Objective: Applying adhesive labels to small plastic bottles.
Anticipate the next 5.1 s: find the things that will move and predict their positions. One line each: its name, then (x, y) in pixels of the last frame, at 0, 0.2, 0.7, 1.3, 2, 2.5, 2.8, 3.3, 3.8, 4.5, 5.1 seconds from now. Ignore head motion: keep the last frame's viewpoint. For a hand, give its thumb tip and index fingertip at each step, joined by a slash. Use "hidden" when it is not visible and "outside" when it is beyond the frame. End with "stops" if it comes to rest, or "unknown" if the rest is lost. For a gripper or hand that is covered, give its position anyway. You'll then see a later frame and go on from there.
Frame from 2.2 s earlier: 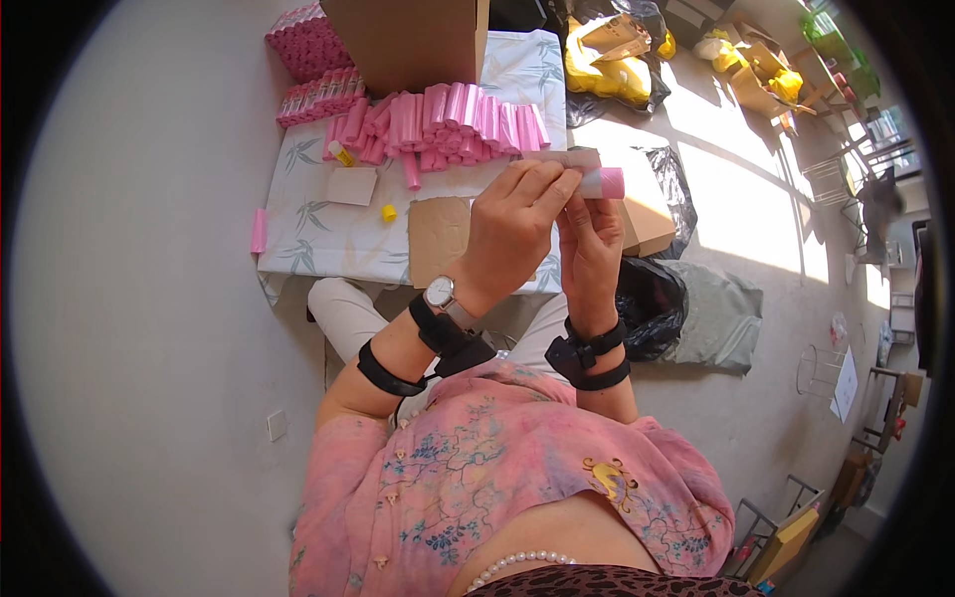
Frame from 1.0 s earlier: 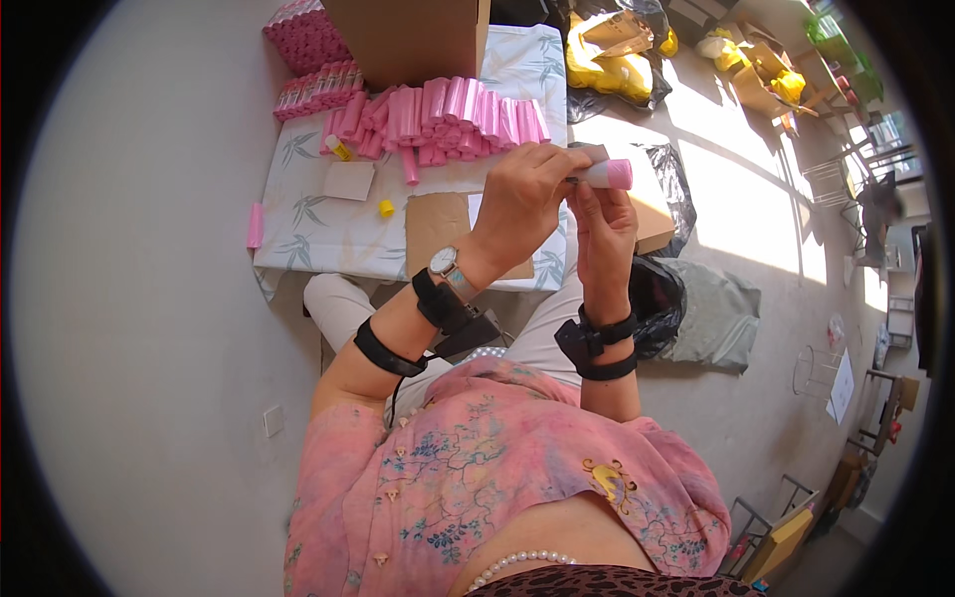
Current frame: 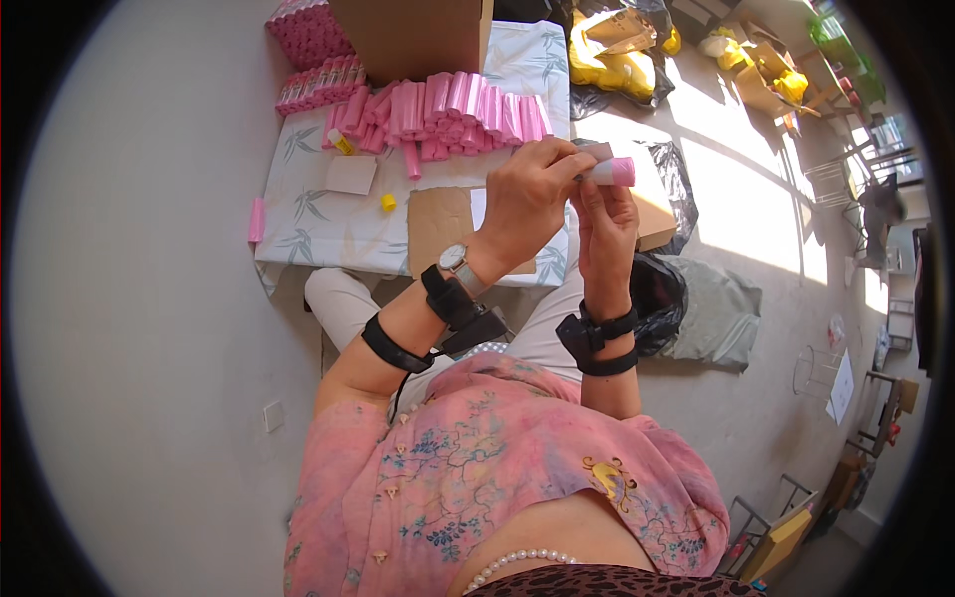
pink roll with printed label: (594, 172) (591, 172) (590, 167) (588, 163) (582, 161) (581, 166) (584, 168) (602, 175) (609, 186) (602, 211) (567, 221)
left hand: (571, 181)/(589, 163) (571, 181)/(588, 164) (574, 175)/(583, 152) (574, 168)/(578, 153) (568, 168)/(571, 152) (576, 178)/(571, 163) (577, 184)/(573, 165) (583, 189)/(595, 158) (587, 203)/(608, 174) (584, 227)/(600, 195) (545, 234)/(549, 207)
right hand: (586, 185)/(593, 155) (585, 185)/(592, 156) (586, 179)/(589, 153) (586, 171)/(587, 151) (582, 168)/(580, 152) (583, 171)/(577, 159) (584, 174)/(580, 161) (598, 185)/(598, 163) (605, 197)/(606, 171) (604, 230)/(613, 197) (578, 239)/(585, 206)

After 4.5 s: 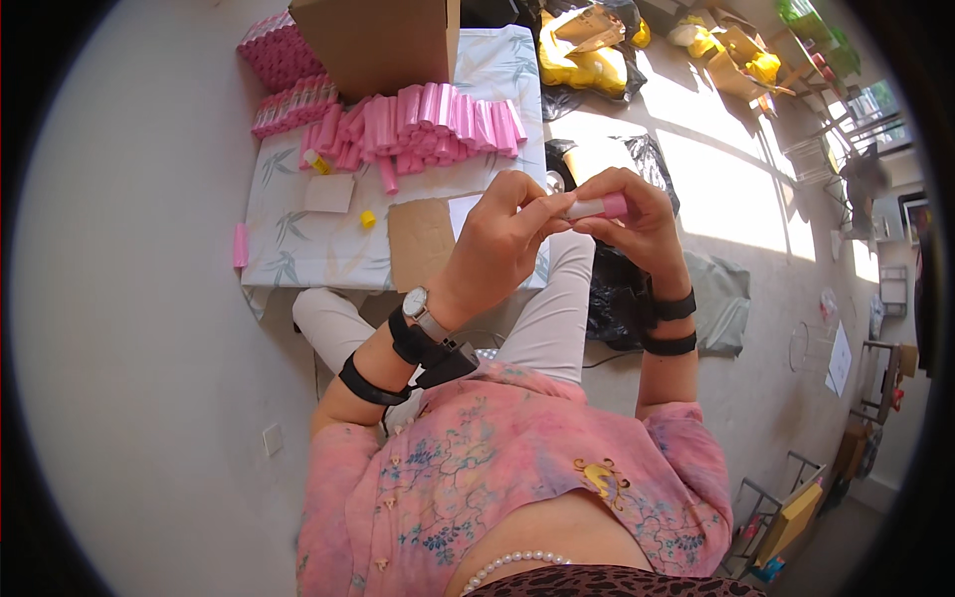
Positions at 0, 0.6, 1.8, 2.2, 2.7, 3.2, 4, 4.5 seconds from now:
pink roll with printed label: (576, 210) (542, 223) (497, 264) (488, 261) (467, 252) (405, 213) (275, 104) (268, 112)
left hand: (560, 228)/(572, 195) (522, 238)/(523, 211) (469, 269)/(465, 268) (462, 264)/(475, 254) (452, 258)/(452, 250) (412, 231)/(404, 216) (280, 112)/(273, 113) (277, 135)/(271, 131)
right hand: (579, 229)/(586, 196) (554, 240)/(559, 206) (531, 274)/(549, 268) (528, 271)/(514, 243) (502, 265)/(490, 244) (426, 230)/(439, 211) (450, 237)/(443, 210) (450, 239)/(438, 214)

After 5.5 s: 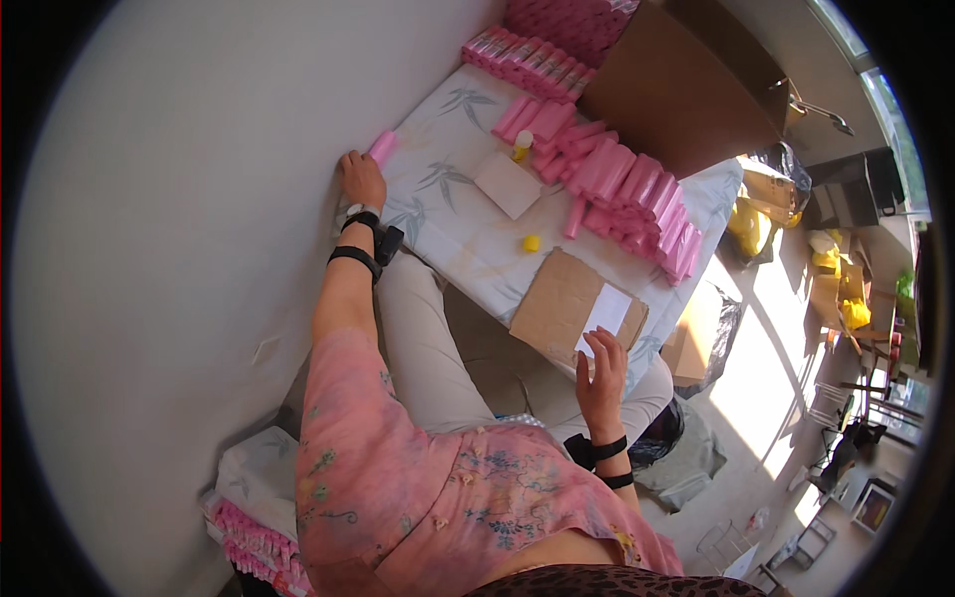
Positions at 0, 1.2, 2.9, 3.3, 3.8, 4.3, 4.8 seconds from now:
plain pink roll: (380, 149) (663, 381) (688, 383) (710, 412) (708, 417) (714, 430) (712, 425)
left hand: (370, 166)/(366, 162) (630, 389)/(635, 354) (670, 404)/(690, 361) (667, 395)/(683, 385) (657, 398)/(679, 396) (665, 405)/(685, 395) (664, 405)/(688, 406)
right hand: (583, 356)/(588, 336) (667, 365)/(662, 339) (677, 371)/(691, 344) (692, 394)/(710, 358) (696, 396)/(709, 368) (728, 421)/(732, 388) (730, 411)/(731, 381)

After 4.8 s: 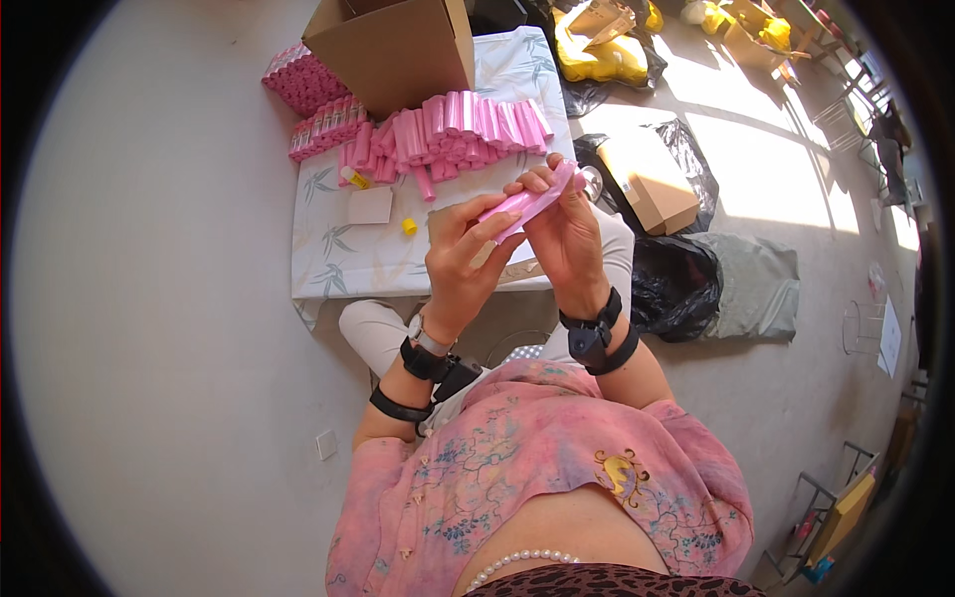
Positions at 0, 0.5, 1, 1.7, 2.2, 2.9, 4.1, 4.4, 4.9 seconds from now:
plain pink roll: (531, 203) (535, 209) (535, 215) (530, 211) (532, 205) (508, 205) (498, 237) stops
left hand: (512, 235)/(513, 214) (515, 238)/(512, 214) (520, 249)/(529, 226) (523, 242)/(506, 198) (510, 214)/(512, 172) (488, 222)/(484, 217) (503, 264)/(494, 266) (493, 242)/(489, 229) (482, 238)/(481, 230)
right hand: (580, 177)/(552, 157) (616, 173)/(567, 161) (608, 156)/(571, 164) (603, 151)/(576, 161) (591, 155)/(563, 165) (607, 143)/(593, 143) (509, 230)/(512, 222) (510, 240)/(512, 235) (500, 247)/(507, 235)

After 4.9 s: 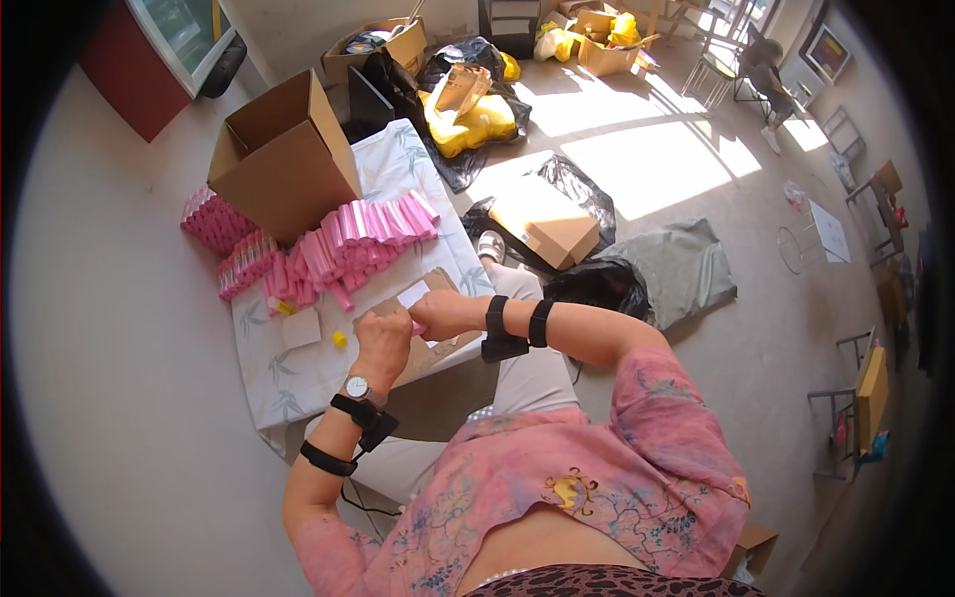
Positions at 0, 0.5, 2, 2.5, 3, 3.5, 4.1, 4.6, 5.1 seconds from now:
plain pink roll: (416, 327) (411, 338) (412, 318) (409, 332) (422, 338) (430, 335) (439, 341) (436, 330) (434, 329)
left hand: (399, 331)/(396, 324) (399, 337)/(395, 340) (387, 337)/(389, 320) (402, 339)/(429, 319) (417, 335)/(433, 327) (434, 343)/(426, 331) (429, 350)/(432, 348) (421, 335)/(425, 344) (417, 340)/(408, 345)
right hand: (417, 333)/(420, 321) (422, 336)/(421, 329) (417, 345)/(417, 345) (413, 356)/(417, 361) (422, 374)/(424, 382) (437, 332)/(429, 321) (455, 332)/(453, 329) (446, 322)/(455, 328) (443, 319)/(454, 325)

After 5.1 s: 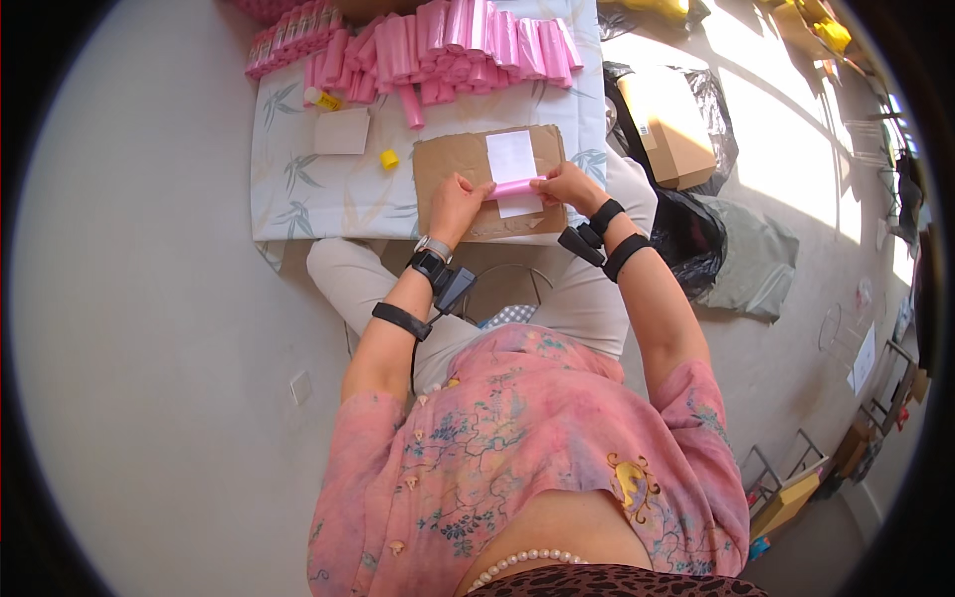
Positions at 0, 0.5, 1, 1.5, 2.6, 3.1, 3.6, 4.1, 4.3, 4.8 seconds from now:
left hand: (487, 192)/(473, 192) (497, 198)/(493, 188) (497, 196)/(496, 190) (496, 194)/(498, 190) (507, 210)/(511, 200) (506, 211)/(509, 203) (505, 216)/(504, 208) (505, 212)/(512, 199) stops

